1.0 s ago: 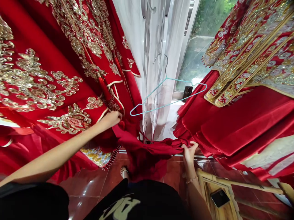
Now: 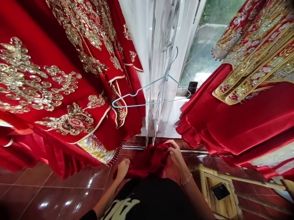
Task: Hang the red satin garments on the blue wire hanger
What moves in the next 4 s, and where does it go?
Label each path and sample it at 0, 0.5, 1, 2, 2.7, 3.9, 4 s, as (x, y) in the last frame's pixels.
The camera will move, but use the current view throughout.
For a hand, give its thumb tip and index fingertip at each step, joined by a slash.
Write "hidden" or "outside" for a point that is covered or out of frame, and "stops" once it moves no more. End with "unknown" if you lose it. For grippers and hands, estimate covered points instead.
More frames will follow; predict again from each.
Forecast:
red satin dress: (147, 162) (143, 160) (146, 164) (149, 167) (146, 166) (156, 151) (156, 150)
left hand: (134, 157)/(133, 157) (159, 151)/(152, 146) (156, 154)/(149, 156) (153, 155)/(151, 159) (146, 153)/(146, 150) (121, 149)/(103, 131) (121, 149)/(103, 131)
right hand: (168, 150)/(167, 143) (162, 149)/(163, 143) (163, 153)/(165, 148) (166, 157)/(160, 154) (156, 156)/(152, 148) (197, 111)/(199, 103) (194, 109)/(196, 101)

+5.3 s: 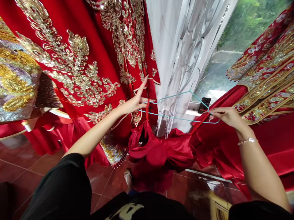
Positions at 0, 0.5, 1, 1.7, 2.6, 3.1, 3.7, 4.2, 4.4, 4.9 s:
red satin dress: (157, 156) (158, 155) (161, 154) (161, 153) (162, 155) (163, 155) (165, 153) (167, 147) (169, 149) (169, 151)
blue wire hanger: (184, 108) (178, 107) stops
left hand: (149, 104)/(147, 81) (145, 113)/(153, 106) (141, 149)/(136, 154) (134, 136)/(135, 135) (133, 135)/(135, 136) (137, 134)/(137, 134) (134, 114)/(132, 115) (137, 99)/(136, 96) (137, 102)/(136, 97) (135, 106)/(136, 100)
right hand: (208, 114)/(207, 114) (207, 121)/(207, 116) (190, 150)/(190, 149) (205, 151)/(204, 145) (204, 154)/(206, 151) (210, 154)/(211, 148) (211, 138)/(224, 131) (217, 126)/(239, 114) (217, 125)/(241, 108) (213, 121)/(204, 115)

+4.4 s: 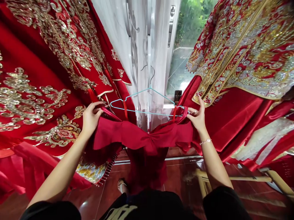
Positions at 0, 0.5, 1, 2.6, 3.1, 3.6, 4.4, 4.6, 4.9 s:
left hand: (104, 107)/(103, 102) (104, 112)/(103, 106) (118, 101)/(117, 91) unknown
right hand: (183, 114)/(198, 94) (180, 111)/(173, 107) (178, 108)/(175, 108) (185, 110)/(182, 109) (187, 111)/(183, 110) (184, 112)/(181, 111) (184, 114)/(181, 112) (184, 114)/(181, 112) (181, 116)/(177, 114)

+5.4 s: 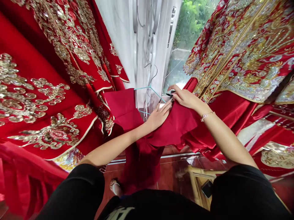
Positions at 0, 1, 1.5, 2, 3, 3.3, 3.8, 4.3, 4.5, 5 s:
red satin dress: (149, 139) (142, 133) (142, 133) (143, 136) (143, 137) (143, 135) (146, 140) (147, 139) (145, 138) (144, 156)

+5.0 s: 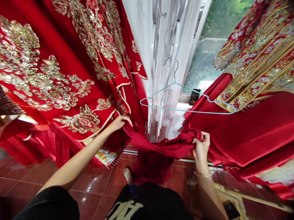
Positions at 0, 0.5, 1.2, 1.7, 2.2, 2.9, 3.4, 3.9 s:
red satin dress: (155, 154) (154, 160) (157, 164) (148, 165) (146, 166) (147, 169) (160, 157) (162, 152)
blue wire hanger: (181, 99) (181, 99) (181, 99) (181, 99) (181, 99) (181, 99) (181, 99) (167, 99)
left hand: (124, 125)/(130, 125) (126, 138)/(129, 138) (139, 146)/(140, 148) (163, 152)/(159, 155) (154, 147)/(155, 154) (158, 157)/(158, 158) (132, 158)/(143, 152) (127, 151)/(132, 141)
right hand: (194, 139)/(200, 134) (184, 145)/(190, 139) (177, 151)/(185, 141) (165, 154)/(170, 142) (177, 155)/(174, 149) (158, 159)/(153, 152) (198, 130)/(199, 119) (196, 109)/(193, 100)

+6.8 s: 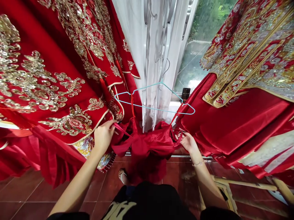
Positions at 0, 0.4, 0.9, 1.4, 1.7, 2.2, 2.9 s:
red satin dress: (148, 148) (147, 149) (151, 142) (151, 141) (150, 140) (150, 137) (150, 133)
left hand: (115, 124)/(118, 123) (110, 110)/(110, 108) (126, 95)/(129, 92) (131, 102)/(134, 95) (125, 122)/(129, 116) (120, 110)/(112, 110) (126, 96)/(120, 95)
right hand: (183, 133)/(181, 130) (186, 128)/(196, 118) (190, 108)/(205, 85) (190, 109)/(186, 99) (198, 120)/(193, 114) (194, 112)/(191, 106) (191, 101)/(185, 95)

